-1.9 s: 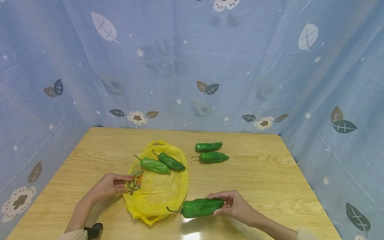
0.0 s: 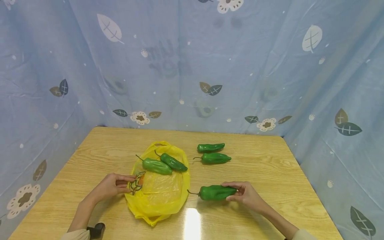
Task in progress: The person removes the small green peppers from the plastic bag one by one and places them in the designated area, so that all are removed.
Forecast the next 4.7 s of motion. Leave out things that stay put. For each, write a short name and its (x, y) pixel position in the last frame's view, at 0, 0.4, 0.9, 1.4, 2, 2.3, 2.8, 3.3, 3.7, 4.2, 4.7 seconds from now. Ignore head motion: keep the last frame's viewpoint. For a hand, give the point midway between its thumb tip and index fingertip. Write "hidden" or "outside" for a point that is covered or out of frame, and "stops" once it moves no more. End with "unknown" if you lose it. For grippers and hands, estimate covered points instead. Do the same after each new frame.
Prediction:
dark green pepper: (217, 193) (218, 186) (219, 179) (217, 173) (218, 171) stops
right hand: (226, 193) (226, 187) (227, 180) (224, 174) (225, 171) stops

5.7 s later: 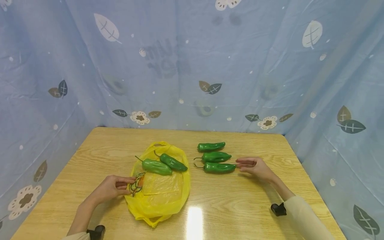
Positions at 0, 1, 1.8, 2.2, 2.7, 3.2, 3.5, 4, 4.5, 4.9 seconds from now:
right hand: (240, 166) (238, 175) (212, 187) (199, 184) (184, 181) (174, 178) (169, 174) (166, 173) (164, 170) (163, 170)

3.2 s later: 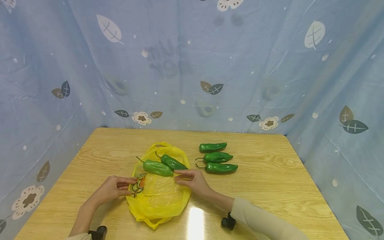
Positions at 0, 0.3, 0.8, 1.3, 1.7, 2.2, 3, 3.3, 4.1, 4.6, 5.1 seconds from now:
light green pepper: (158, 168) (158, 168) (158, 168) (156, 168) (154, 167) (154, 168) (154, 168) (154, 168) (162, 171) (180, 176) (194, 183)
right hand: (176, 178) (171, 174) (168, 173) (166, 170) (164, 170) (162, 172) (162, 170) (161, 171) (173, 171) (192, 175) (206, 183)

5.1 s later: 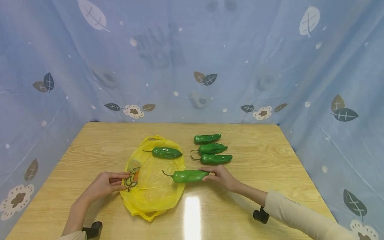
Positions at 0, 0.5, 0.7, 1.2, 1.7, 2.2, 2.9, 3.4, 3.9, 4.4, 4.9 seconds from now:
light green pepper: (190, 176) (203, 182) (208, 183) (217, 184) (219, 185) (218, 178) (217, 173) (218, 170) (220, 170) stops
right hand: (202, 175) (214, 181) (219, 182) (228, 183) (228, 180) (227, 174) (227, 170) (228, 170) (231, 167) (242, 160) (231, 171)

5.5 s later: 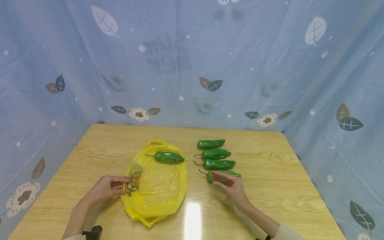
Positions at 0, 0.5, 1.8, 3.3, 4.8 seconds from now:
dark green pepper: (169, 158) (169, 158) (167, 158) (170, 154) (195, 163)
right hand: (214, 180) (196, 168) (171, 156) (177, 155) (204, 165)

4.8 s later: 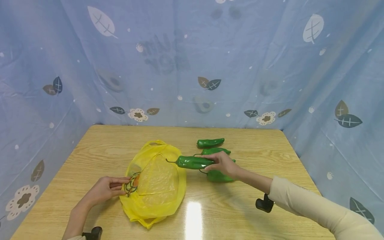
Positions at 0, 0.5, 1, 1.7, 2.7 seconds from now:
dark green pepper: (195, 163) (207, 180) (221, 188) (230, 202) (227, 191)
right hand: (204, 164) (215, 181) (230, 190) (239, 202) (236, 191)

